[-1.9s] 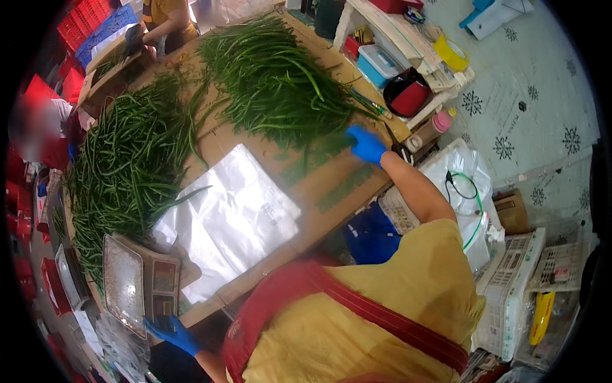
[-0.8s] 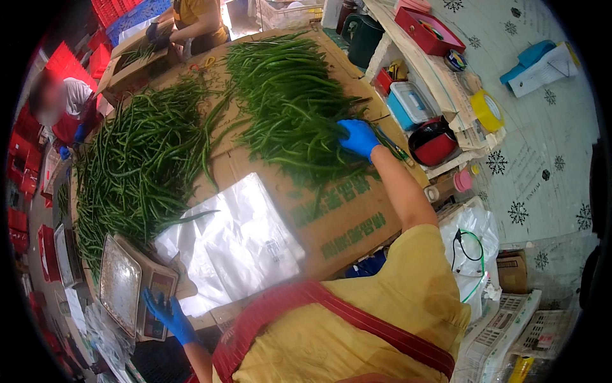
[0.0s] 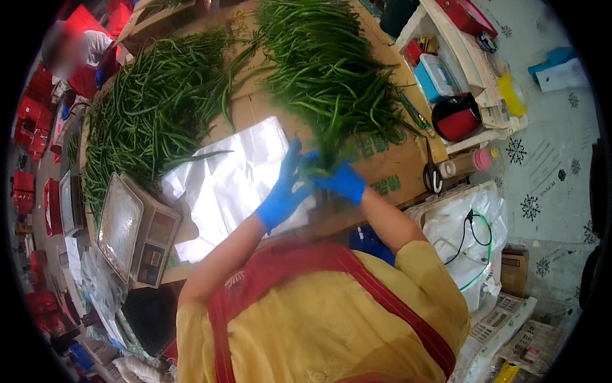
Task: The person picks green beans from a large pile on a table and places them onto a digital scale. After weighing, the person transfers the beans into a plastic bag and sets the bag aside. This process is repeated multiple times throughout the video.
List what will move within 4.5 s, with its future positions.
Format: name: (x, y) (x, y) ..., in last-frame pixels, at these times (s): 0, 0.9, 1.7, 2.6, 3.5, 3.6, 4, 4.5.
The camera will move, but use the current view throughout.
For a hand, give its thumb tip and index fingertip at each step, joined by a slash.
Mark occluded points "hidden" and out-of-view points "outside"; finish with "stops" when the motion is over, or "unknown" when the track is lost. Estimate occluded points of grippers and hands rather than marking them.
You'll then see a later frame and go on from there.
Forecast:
bunch of long green pods: (328, 153) (248, 201) (178, 235) (155, 223) (147, 245) (145, 246) (126, 227) (121, 234)
left hand: (311, 185)/(294, 146) (242, 211)/(254, 195) (168, 242)/(172, 219) (169, 221)/(174, 209) (108, 247)/(110, 236) (106, 248)/(108, 238) (95, 277)/(92, 267) (118, 255)/(104, 252)
right hand: (307, 176)/(303, 156) (259, 216)/(248, 212) (201, 233)/(207, 236) (177, 249)/(153, 209) (168, 245)/(169, 241) (168, 247)/(168, 241) (141, 231)/(126, 217) (135, 213)/(118, 221)

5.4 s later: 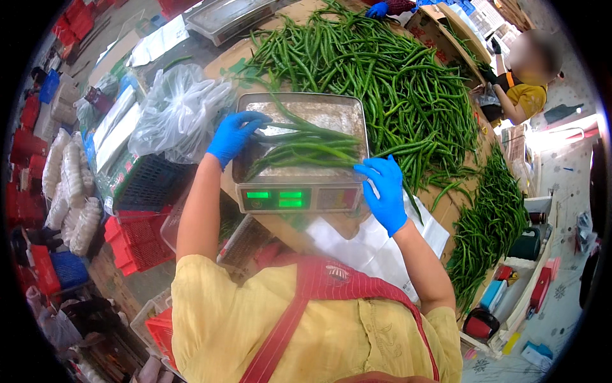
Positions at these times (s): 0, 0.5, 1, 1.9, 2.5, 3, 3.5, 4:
single green pod: hidden hidden (309, 130) (270, 216) (275, 249) (230, 249) hidden hidden
left hand: (259, 123)/(267, 121) (262, 124)/(270, 116) (267, 127)/(272, 121) (232, 213)/(230, 201) (252, 254)/(250, 253) (217, 239)/(228, 236) (208, 181)/(210, 174) (280, 150)/(276, 142)
right hand: (368, 184)/(360, 167) (334, 139)/(334, 134) (345, 139)/(343, 132) (310, 230)/(306, 223) (302, 249)/(301, 243) (243, 259)/(245, 260) (400, 265)/(399, 255) (460, 301)/(465, 297)

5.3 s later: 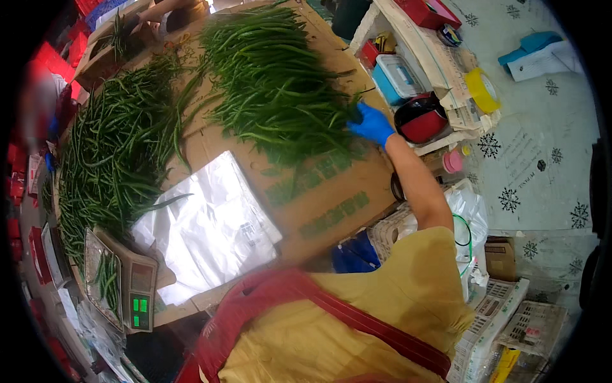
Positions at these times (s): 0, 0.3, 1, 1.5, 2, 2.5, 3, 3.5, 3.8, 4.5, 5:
bunch of long green pods: hidden hidden hidden (294, 133) (306, 115) (211, 234) (187, 245) (165, 283) (153, 293) (98, 293) (101, 291)
left hand: (113, 311)/(114, 304) (110, 311)/(111, 304) (138, 328)/(138, 321) (161, 335)/(161, 328) (184, 324)/(185, 315) (233, 254)/(211, 225) (192, 255)/(208, 237) (171, 286)/(177, 274) (162, 291)/(165, 282) (147, 303)/(148, 290) (139, 304)/(127, 296)
right hand: (351, 124)/(350, 104) (329, 148)/(325, 123) (320, 136)/(303, 117) (320, 146)/(309, 125) (296, 139)/(295, 109) (214, 252)/(205, 226) (201, 266)/(189, 244) (170, 294)/(168, 285) (156, 305)/(155, 294) (108, 282)/(90, 278) (124, 281)/(108, 287)

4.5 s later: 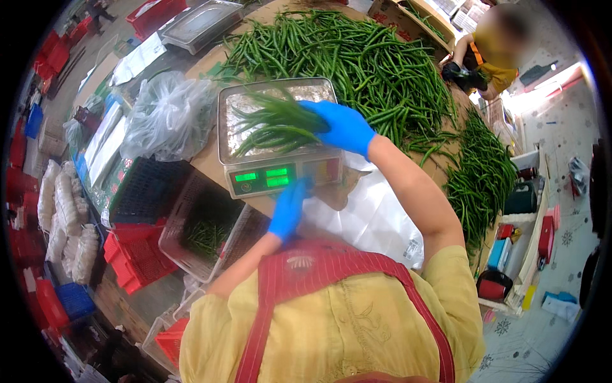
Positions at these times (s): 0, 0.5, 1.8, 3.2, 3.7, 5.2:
left hand: (300, 188)/(306, 181) (303, 181)/(297, 161) (223, 139)/(222, 126) (307, 151)/(313, 112) (342, 183)/(355, 157) (372, 231)/(389, 213)
right hand: (315, 133)/(303, 103) (310, 150)/(291, 129) (306, 150)/(293, 136) (359, 151)/(359, 136) (440, 276)/(445, 269) (449, 263)/(451, 251)

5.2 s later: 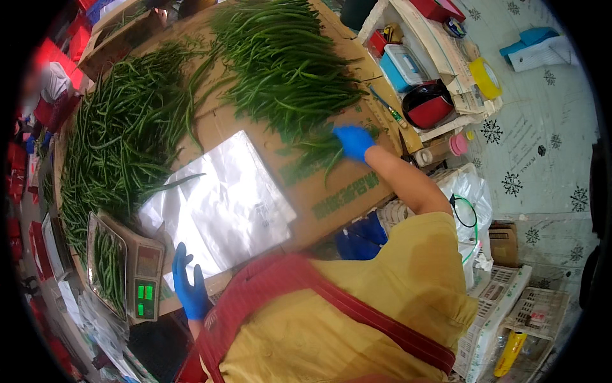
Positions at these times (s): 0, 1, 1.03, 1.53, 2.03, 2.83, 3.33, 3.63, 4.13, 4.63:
bunch of long green pods: (320, 146) (255, 139) (262, 141) (201, 220) (181, 213) (173, 248) (166, 260) (154, 272) (101, 266) (99, 279)
single green pod: hidden (141, 140) (100, 140) hidden hidden hidden hidden hidden hidden hidden
left hand: (197, 267)/(183, 247) (146, 150)/(154, 122) (137, 164)/(142, 136) (210, 235)/(198, 218) (195, 234)/(185, 214) (174, 260)/(150, 238) (149, 281)/(119, 271) (151, 293)/(125, 279) (144, 299)/(135, 292) (154, 295)/(146, 288)
right hand: (347, 146)/(336, 133) (255, 170)/(257, 138) (252, 176)/(252, 144) (211, 232)/(204, 212) (193, 223)/(187, 215) (191, 261)/(179, 239) (174, 262)/(163, 254) (166, 264)/(152, 260) (114, 264)/(101, 258) (106, 268)/(87, 255)

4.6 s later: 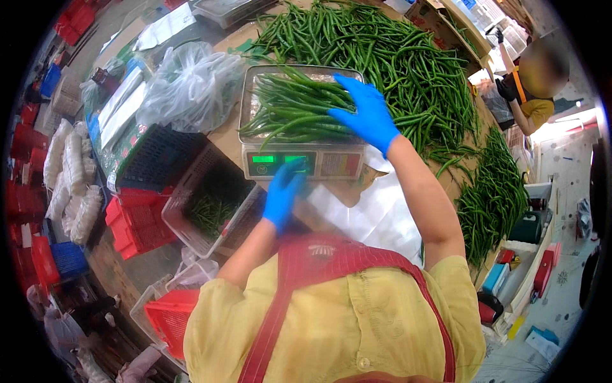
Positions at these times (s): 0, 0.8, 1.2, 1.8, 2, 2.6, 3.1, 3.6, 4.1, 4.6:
small handful of green pods: hidden hidden hidden (307, 85) (304, 86) (348, 57) (458, 240) hidden hidden hidden
single green pod: hidden hidden hidden hidden hidden hidden hidden hidden (314, 94) (364, 129)
left hand: (302, 178)/(301, 163) (331, 205)/(335, 194) (322, 209)/(327, 201) (310, 196)/(314, 188) (319, 192)/(324, 185) (322, 196)/(327, 189) (340, 216)/(345, 210) (348, 230)/(351, 225) (332, 214)/(337, 207) (333, 174)/(337, 162)
right hand: (335, 114)/(341, 81) (424, 241)/(429, 231) (451, 230)/(455, 222) (319, 103)/(323, 75) (321, 102)/(322, 87) (353, 84)/(360, 67) (454, 258)/(461, 247) (463, 278)/(467, 270) (345, 110)/(343, 98) (387, 155)/(377, 151)

